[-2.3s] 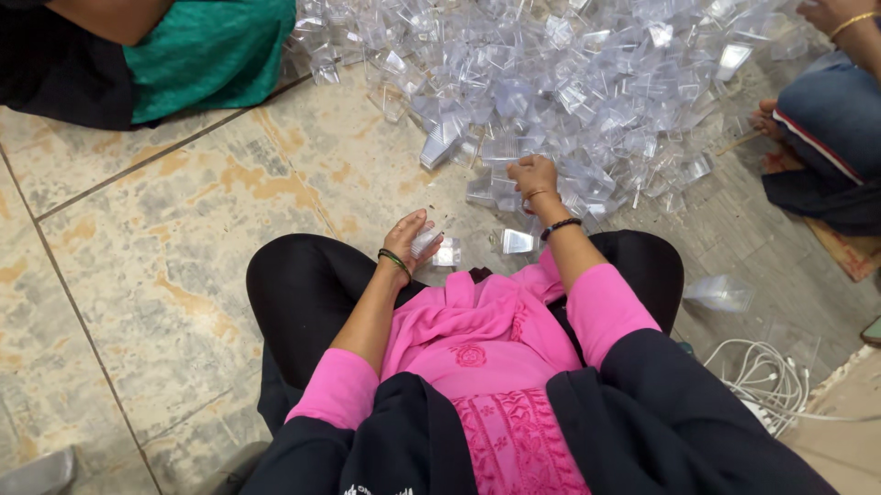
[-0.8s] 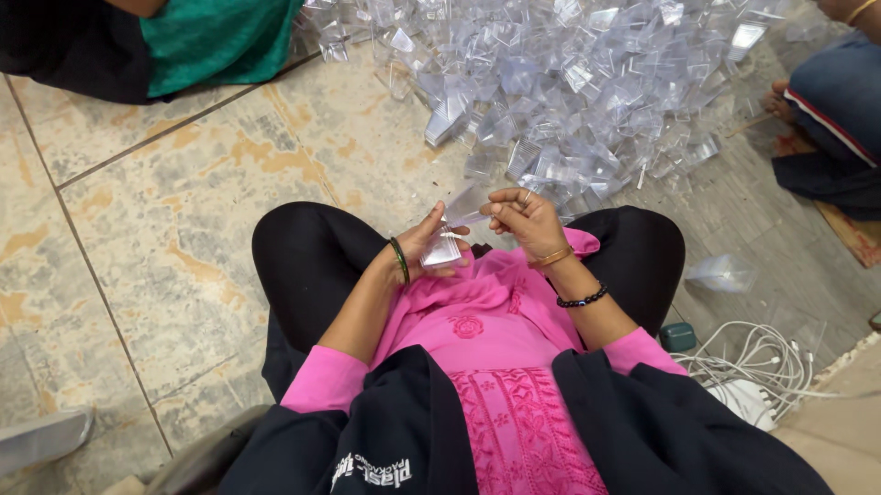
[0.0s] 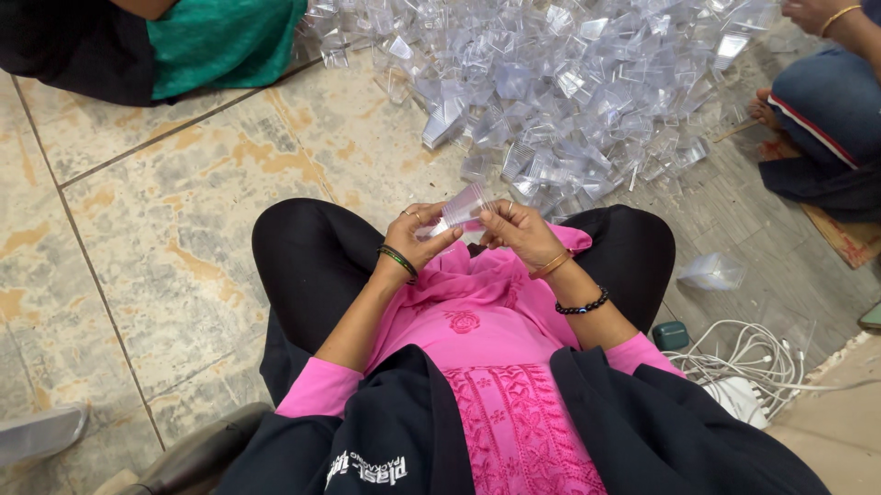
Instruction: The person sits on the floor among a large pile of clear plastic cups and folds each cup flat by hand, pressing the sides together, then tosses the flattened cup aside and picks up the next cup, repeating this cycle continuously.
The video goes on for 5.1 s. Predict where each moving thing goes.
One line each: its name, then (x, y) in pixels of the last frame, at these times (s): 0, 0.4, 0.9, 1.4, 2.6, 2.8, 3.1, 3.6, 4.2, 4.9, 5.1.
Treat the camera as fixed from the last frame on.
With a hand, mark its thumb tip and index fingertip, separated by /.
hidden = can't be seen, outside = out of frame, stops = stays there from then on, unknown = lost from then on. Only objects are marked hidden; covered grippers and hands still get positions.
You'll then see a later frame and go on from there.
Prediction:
stack of clear plastic cups: (438, 224) (438, 254) (412, 229) (408, 216) (460, 224) (445, 223) (447, 223) (442, 221) (443, 223) stops
clear plastic cup: (468, 205) (460, 207) (473, 184) hidden hidden hidden hidden hidden hidden hidden hidden
nested clear plastic cups: hidden hidden hidden hidden hidden hidden hidden (478, 166) (478, 166) (478, 166) (444, 187)
left hand: (456, 233)/(449, 206) (429, 212)/(451, 224) (396, 194)/(414, 202) (404, 212)/(407, 194) (462, 220)/(459, 201) (454, 216)/(449, 199) (463, 229)/(452, 200) (459, 233)/(440, 192) (438, 202)/(424, 179) (426, 181)/(419, 175) (417, 171)/(423, 176)
right hand: (487, 216)/(476, 215) (480, 232)/(469, 222) (473, 212)/(472, 203) (450, 221)/(446, 207) (487, 213)/(484, 214) (480, 216)/(465, 213) (474, 232)/(466, 228) (530, 193)/(531, 180) (450, 234)/(439, 229) (479, 176)/(495, 159) (441, 173)/(449, 161)

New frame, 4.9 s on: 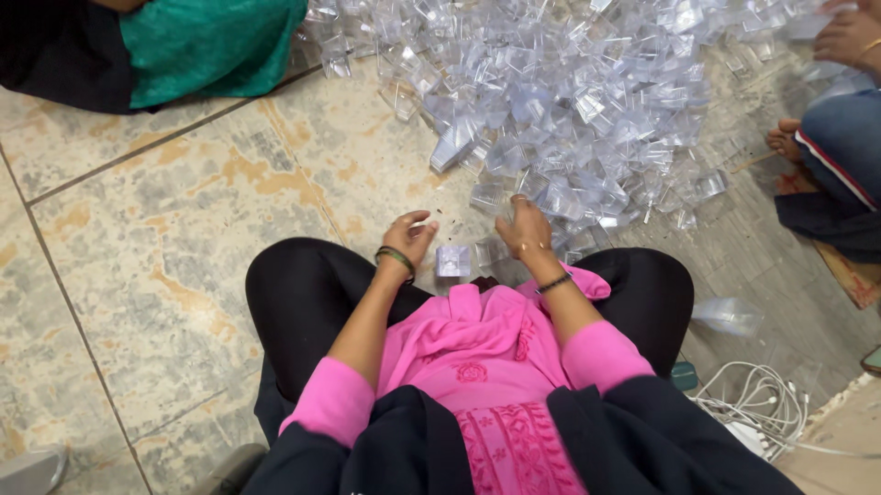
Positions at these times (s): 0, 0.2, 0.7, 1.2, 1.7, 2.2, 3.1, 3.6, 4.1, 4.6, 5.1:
nested clear plastic cups: (490, 199) (454, 227) (407, 236) (432, 252) (446, 258) (447, 258) (440, 270) (440, 273) (465, 258) (461, 269) (453, 275)
left hand: (436, 225)/(428, 214) (427, 216)/(433, 217) (424, 214)/(392, 196) (422, 215)/(434, 223) (434, 255)/(451, 239) (470, 299)/(442, 241) (461, 310)/(445, 260) (455, 310)/(436, 256) (452, 293)/(441, 253) (467, 309)/(452, 285) (471, 308)/(460, 278)
right hand: (493, 218)/(511, 199) (456, 225)/(464, 209) (471, 185)/(476, 178) (452, 274)/(440, 255) (472, 298)/(468, 266) (482, 288)/(475, 269) (475, 301)/(471, 285) (479, 300)/(473, 285) (495, 290)/(490, 274) (495, 294)/(491, 279) (492, 296)/(490, 286)

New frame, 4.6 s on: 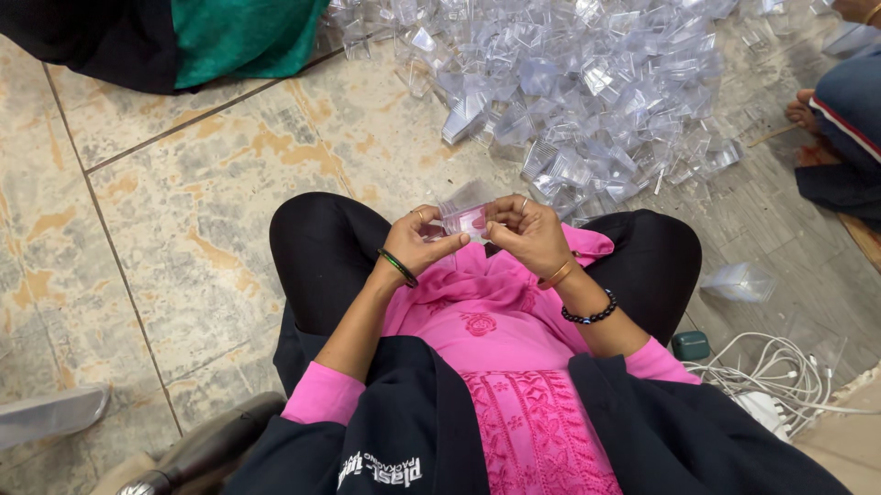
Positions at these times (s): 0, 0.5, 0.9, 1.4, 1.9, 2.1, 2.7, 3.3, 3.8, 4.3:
nested clear plastic cups: (464, 214) (456, 220) (431, 220) (436, 249) (426, 246) (453, 261) (440, 234) (458, 220) (438, 220) (447, 214)
clear plastic cup: hidden (477, 206) (506, 218) (549, 259) (721, 291) (696, 260) hidden hidden hidden hidden
left hand: (464, 238)/(453, 221) (468, 237)/(460, 215) (449, 225)/(442, 209) (435, 223)/(451, 234) (438, 239)/(441, 224) (464, 256)/(466, 235) (410, 201)/(445, 209) (459, 218)/(461, 208) (442, 203)/(451, 193) (439, 185)/(458, 193)
right hand: (492, 224)/(488, 211) (488, 226)/(486, 218) (517, 211)/(516, 194) (560, 227)/(549, 223) (739, 279)/(760, 289) (696, 240)/(709, 233) (486, 206)/(498, 193) (464, 220)/(463, 207) (444, 230)/(441, 217) (452, 227)/(449, 215)

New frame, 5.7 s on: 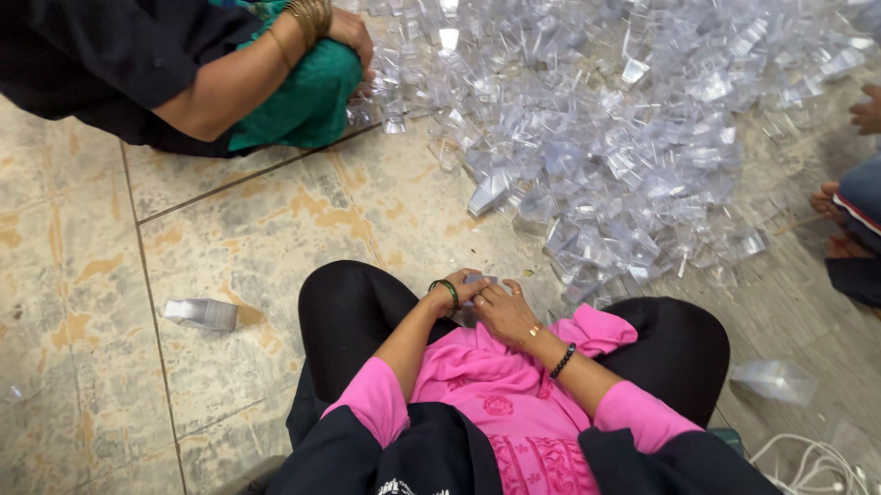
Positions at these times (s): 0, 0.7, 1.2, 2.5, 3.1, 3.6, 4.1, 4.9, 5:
stack of clear plastic cups: (476, 286) (484, 289) (493, 292) (490, 300) stops
nested clear plastic cups: hidden hidden (572, 247) (483, 274) (454, 277) (442, 263) (450, 267) (500, 279) (500, 281)
left hand: (494, 277)/(488, 272) (496, 281)/(489, 271) (508, 288)/(500, 274) (481, 276)/(475, 244) (449, 262)/(448, 246) (440, 247)/(440, 233) (454, 272)/(451, 247) (523, 299)/(508, 254) (521, 300)/(507, 250)
right hand: (481, 314)/(474, 302) (537, 281)/(545, 257) (561, 253)/(588, 210) (501, 289)/(506, 257) (494, 304)/(491, 290) (554, 254)/(574, 263) (555, 246)/(571, 237) (540, 292)/(536, 284) (560, 274)/(557, 266)

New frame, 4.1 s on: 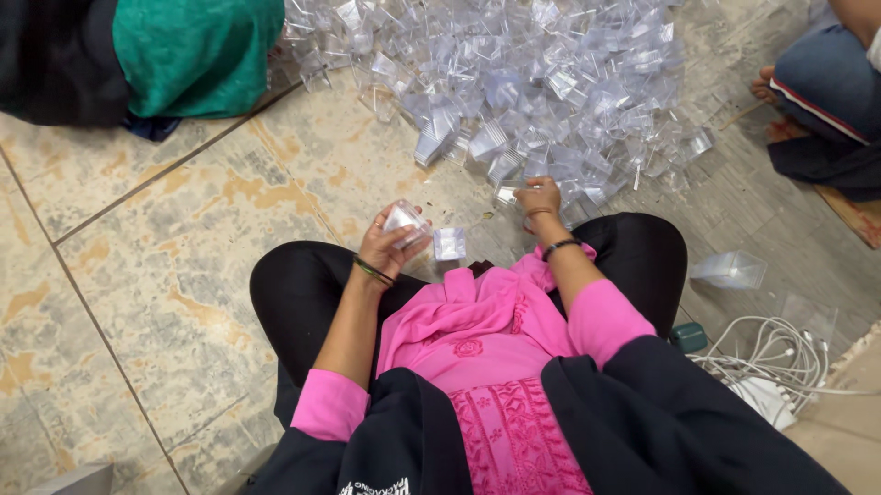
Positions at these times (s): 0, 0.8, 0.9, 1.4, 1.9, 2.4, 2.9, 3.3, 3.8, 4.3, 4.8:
stack of clear plastic cups: (449, 245) (449, 245) (449, 245) (449, 245) (449, 245) (454, 235) (463, 213) (463, 225) (470, 228) (478, 228) (451, 292)
nested clear plastic cups: (405, 224) (455, 227) (454, 229) (456, 218) (454, 228) hidden hidden hidden hidden hidden hidden
left hand: (408, 228)/(402, 203) (481, 242)/(459, 199) (479, 244)/(455, 195) (460, 241)/(442, 189) (432, 215)/(445, 199) (461, 262)/(455, 225) (420, 203)/(445, 205) (440, 243)/(434, 207) (469, 258)/(445, 212) (456, 237)/(452, 209) (433, 247)/(471, 252)
right hand: (508, 182)/(523, 170) (499, 231)/(494, 224) (517, 210)/(513, 202) (472, 241)/(470, 225) (472, 234)/(467, 222) (461, 239)/(459, 233) (503, 205)/(494, 204) (495, 221)/(488, 206) (495, 238)/(498, 212) (504, 238)/(506, 200) (471, 246)/(463, 228)

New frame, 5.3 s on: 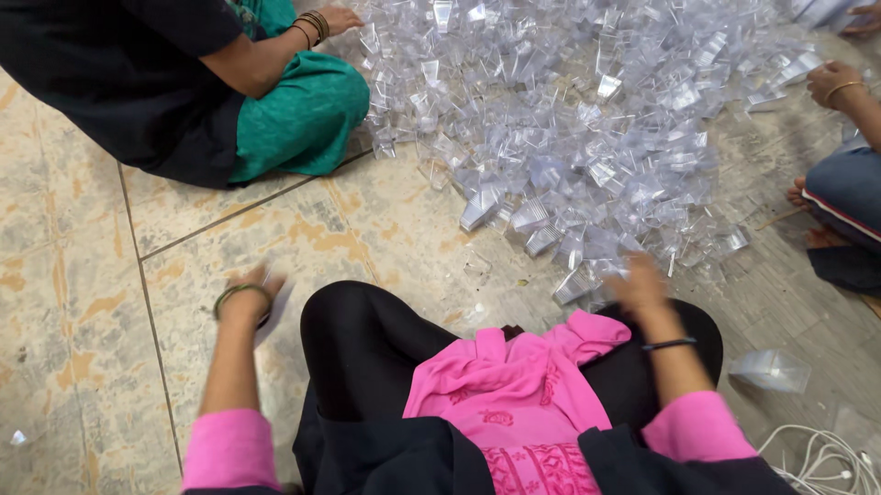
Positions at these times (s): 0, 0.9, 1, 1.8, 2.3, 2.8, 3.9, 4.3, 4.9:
stack of clear plastic cups: (271, 305) (221, 431) (221, 431) (221, 431) (221, 431) hidden hidden hidden hidden
nested clear plastic cups: hidden (526, 292) (526, 292) (526, 292) (492, 317) (472, 305) (474, 303) (433, 269) (478, 282)
left hand: (285, 273)/(265, 260) (396, 255)/(374, 234) (500, 305)/(482, 277) (515, 375)/(510, 361) (513, 368)/(505, 354) (473, 272)/(446, 251) (491, 293)/(472, 277) (451, 247)/(425, 237) (486, 277)/(487, 263)
right hand: (599, 277)/(619, 251) (564, 278)/(606, 216) (584, 303)/(610, 257) (581, 274)/(608, 249) (480, 308)/(479, 305) (518, 281)/(516, 277) (478, 314)/(482, 281) (494, 225)/(513, 201) (485, 277)/(486, 267)

